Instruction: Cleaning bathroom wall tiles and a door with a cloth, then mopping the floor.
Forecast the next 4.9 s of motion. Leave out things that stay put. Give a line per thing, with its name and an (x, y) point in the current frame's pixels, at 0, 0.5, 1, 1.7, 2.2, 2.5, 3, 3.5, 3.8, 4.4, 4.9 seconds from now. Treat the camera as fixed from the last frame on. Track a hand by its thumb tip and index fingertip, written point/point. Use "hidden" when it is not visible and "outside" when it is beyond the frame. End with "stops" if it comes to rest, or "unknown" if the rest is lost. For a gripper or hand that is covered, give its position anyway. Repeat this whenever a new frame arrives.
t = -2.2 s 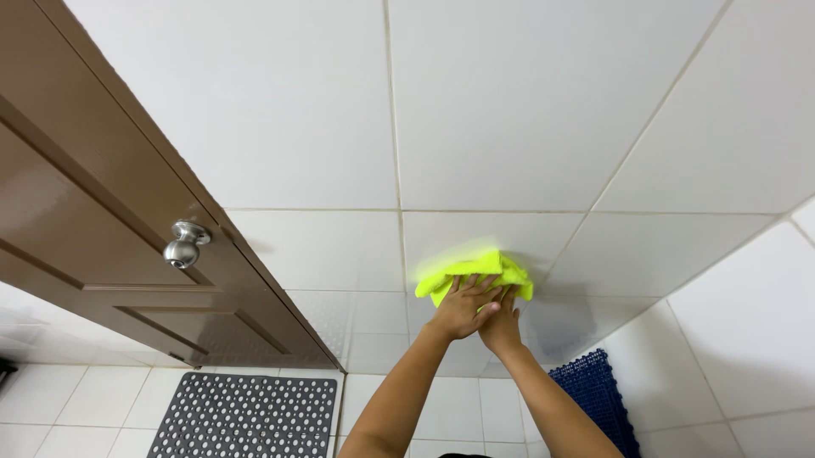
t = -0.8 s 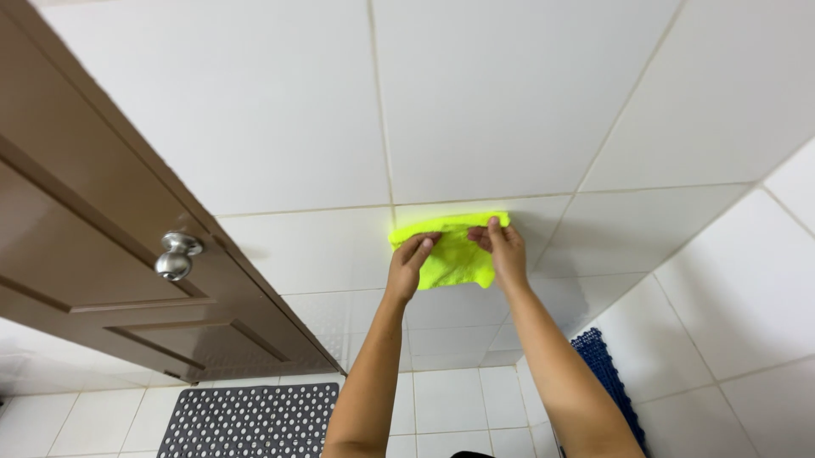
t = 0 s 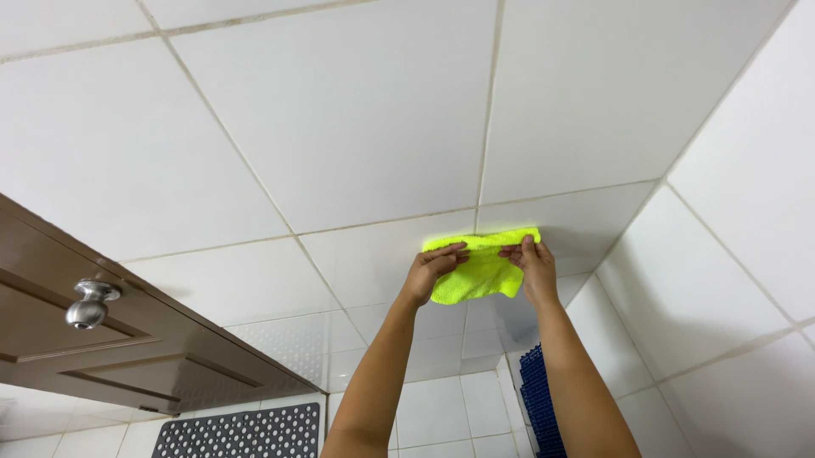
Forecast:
neon yellow cloth: (480, 265) (480, 278) (460, 264) (543, 240) (557, 264) (542, 293) (452, 295) (384, 286) (375, 279) (391, 263) (379, 279)
left hand: (452, 258)/(464, 246) (462, 267)/(469, 261) (437, 261)/(441, 246) (524, 238)/(525, 216) (543, 271)/(541, 250) (533, 300)/(529, 279) (435, 297)/(432, 281) (357, 291)/(355, 268) (350, 281)/(343, 256) (374, 267)/(364, 247) (355, 272)/(359, 261)
right hand: (528, 235)/(512, 239) (518, 259)/(512, 263) (503, 243)/(491, 247) (599, 200)/(581, 206) (604, 239)/(593, 234) (582, 276)/(570, 274) (487, 276)/(479, 278) (429, 268)/(418, 262) (422, 257)/(411, 255) (403, 260)/(402, 259) (375, 267)/(373, 265)

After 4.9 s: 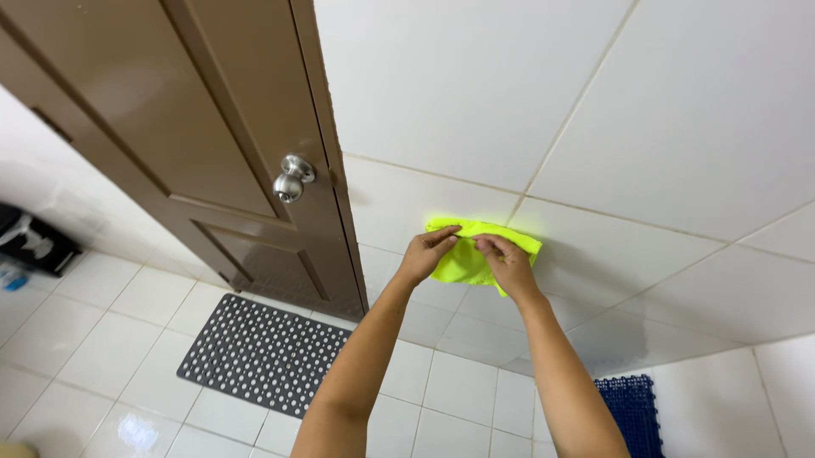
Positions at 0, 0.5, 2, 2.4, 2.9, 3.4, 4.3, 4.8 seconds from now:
neon yellow cloth: (476, 254) (475, 262) (473, 284) (459, 279) (446, 211) (447, 207) (433, 277) (461, 280)
left hand: (454, 241)/(459, 230) (464, 238)/(479, 251) (449, 250)/(474, 267) (432, 239)/(458, 264) (405, 147)/(445, 167) (400, 163)/(437, 176) (393, 247)/(422, 264) (431, 249)/(457, 265)
right hand: (479, 242)/(475, 240) (486, 242)/(481, 242) (492, 266)/(481, 267) (475, 254)/(463, 263) (460, 175)/(458, 162) (446, 205)/(443, 181) (434, 283)/(430, 264) (464, 284)/(479, 262)

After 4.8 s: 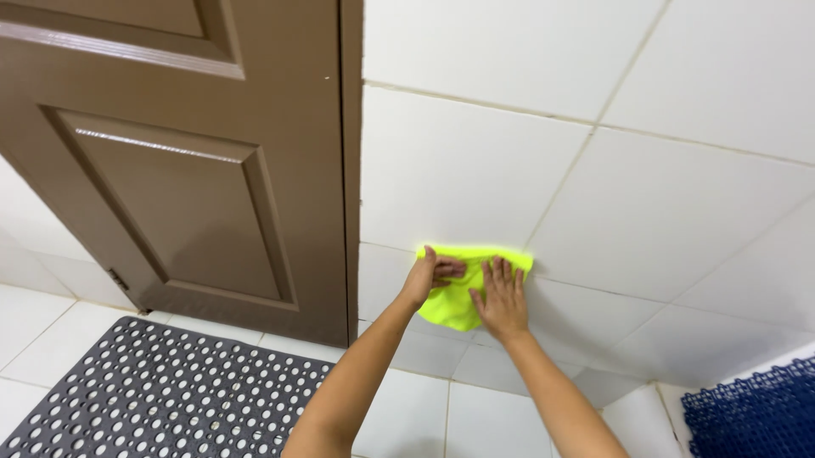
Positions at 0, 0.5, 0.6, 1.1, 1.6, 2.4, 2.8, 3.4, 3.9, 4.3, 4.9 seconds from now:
neon yellow cloth: (469, 285) (581, 181) (592, 191) (576, 249) (572, 267) (721, 216) (699, 288) (591, 320) (530, 261) (451, 231) (426, 279)
left hand: (427, 245)/(460, 266) (549, 109)/(582, 132) (561, 119)/(593, 144) (573, 204)/(590, 218) (586, 239)/(583, 242) (755, 169)/(739, 184) (748, 256)/(718, 279) (624, 302)/(604, 314) (517, 241)/(525, 240) (384, 221)/(421, 209) (359, 258)/(399, 264)
right hand: (471, 290)/(487, 260) (582, 166)/(621, 119) (593, 172)/(635, 129) (581, 241)/(619, 219) (576, 263)/(609, 239) (728, 200)/(789, 154) (706, 274)/(763, 257) (583, 329)/(621, 311) (530, 261)/(550, 232) (444, 227)/(445, 196) (422, 277)/(422, 253)

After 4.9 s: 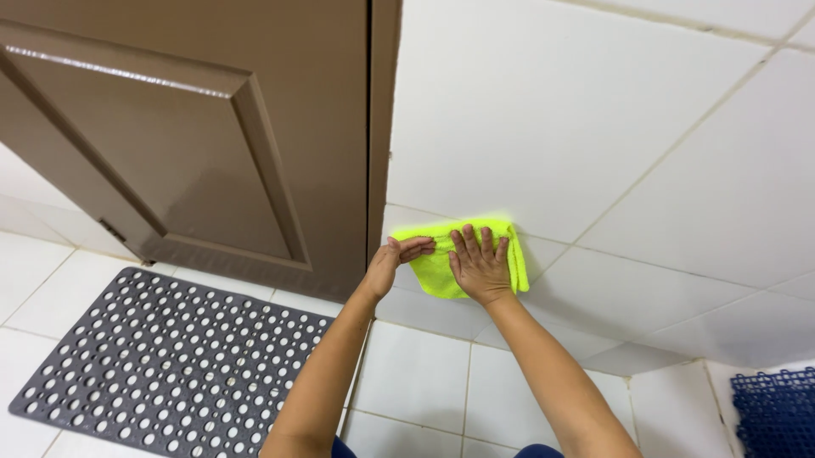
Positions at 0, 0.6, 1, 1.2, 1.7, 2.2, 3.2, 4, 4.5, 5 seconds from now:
neon yellow cloth: (458, 258) (425, 253) (492, 205) (528, 215) (533, 274) (524, 298) (748, 310) (597, 328) (531, 310) (442, 298)
left hand: (391, 238)/(429, 240) (383, 241)/(404, 230) (473, 202)/(504, 204) (511, 192)/(537, 205) (513, 287)/(541, 268) (509, 303)/(508, 296) (763, 316)/(757, 298) (601, 335)/(603, 320) (522, 311)/(525, 302) (430, 300)/(430, 287)
right hand: (450, 252)/(455, 230) (435, 260)/(429, 231) (502, 203)/(503, 169) (533, 217)/(540, 179) (552, 286)/(556, 258) (516, 285)/(509, 299) outside (649, 328)/(636, 321) (587, 301)/(574, 301) (483, 288)/(473, 291)

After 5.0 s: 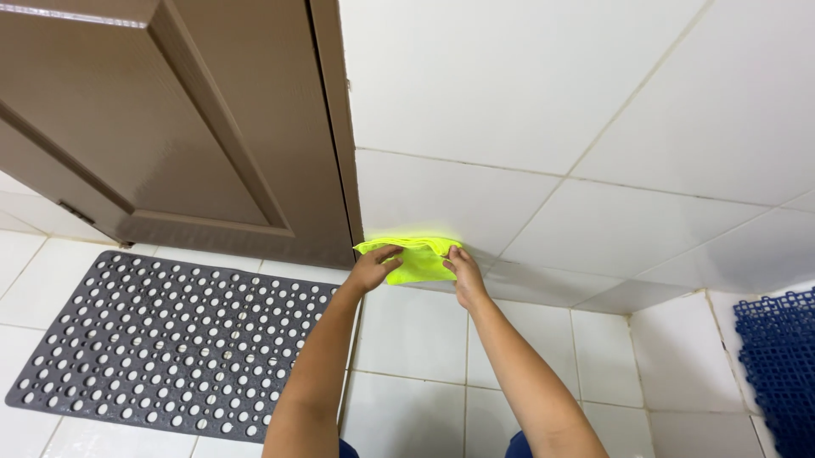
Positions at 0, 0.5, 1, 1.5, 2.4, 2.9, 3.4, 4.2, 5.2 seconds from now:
neon yellow cloth: (415, 258) (508, 266) (626, 295) outside outside outside hidden outside outside
left hand: (402, 260)/(402, 248) (493, 277)/(494, 257) (608, 317)/(602, 264) outside outside unknown
right hand: (454, 246)/(446, 250) (557, 258)/(550, 256) (694, 328)/(675, 308) outside unknown

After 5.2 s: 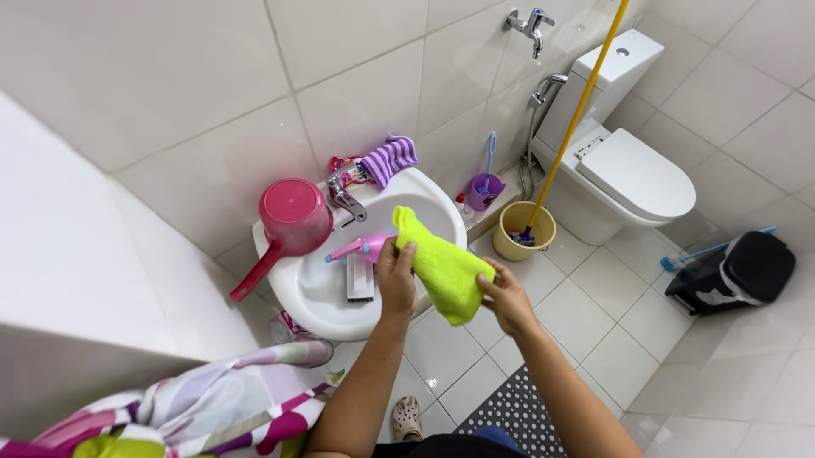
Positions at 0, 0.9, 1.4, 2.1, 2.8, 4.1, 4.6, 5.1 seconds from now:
neon yellow cloth: (444, 270) (410, 207) stops
mop with yellow handle: (573, 125) (573, 125) (573, 125) (573, 125) (558, 97) (565, 145) (571, 176) (551, 187)
left hand: (410, 247)/(413, 242) (500, 166)/(494, 157) (590, 127)/(589, 123) (635, 57)/(632, 55) (616, 22)/(603, 21) (655, 40)/(652, 47) (653, 81)/(646, 86) (636, 110)/(627, 115)
right hand: (481, 278)/(483, 261) (508, 189)/(501, 184) (601, 152)/(596, 147) (627, 99)/(621, 99) (613, 46)/(609, 46) (606, 96)/(601, 94) (619, 121)/(616, 121) (614, 155)/(610, 149)

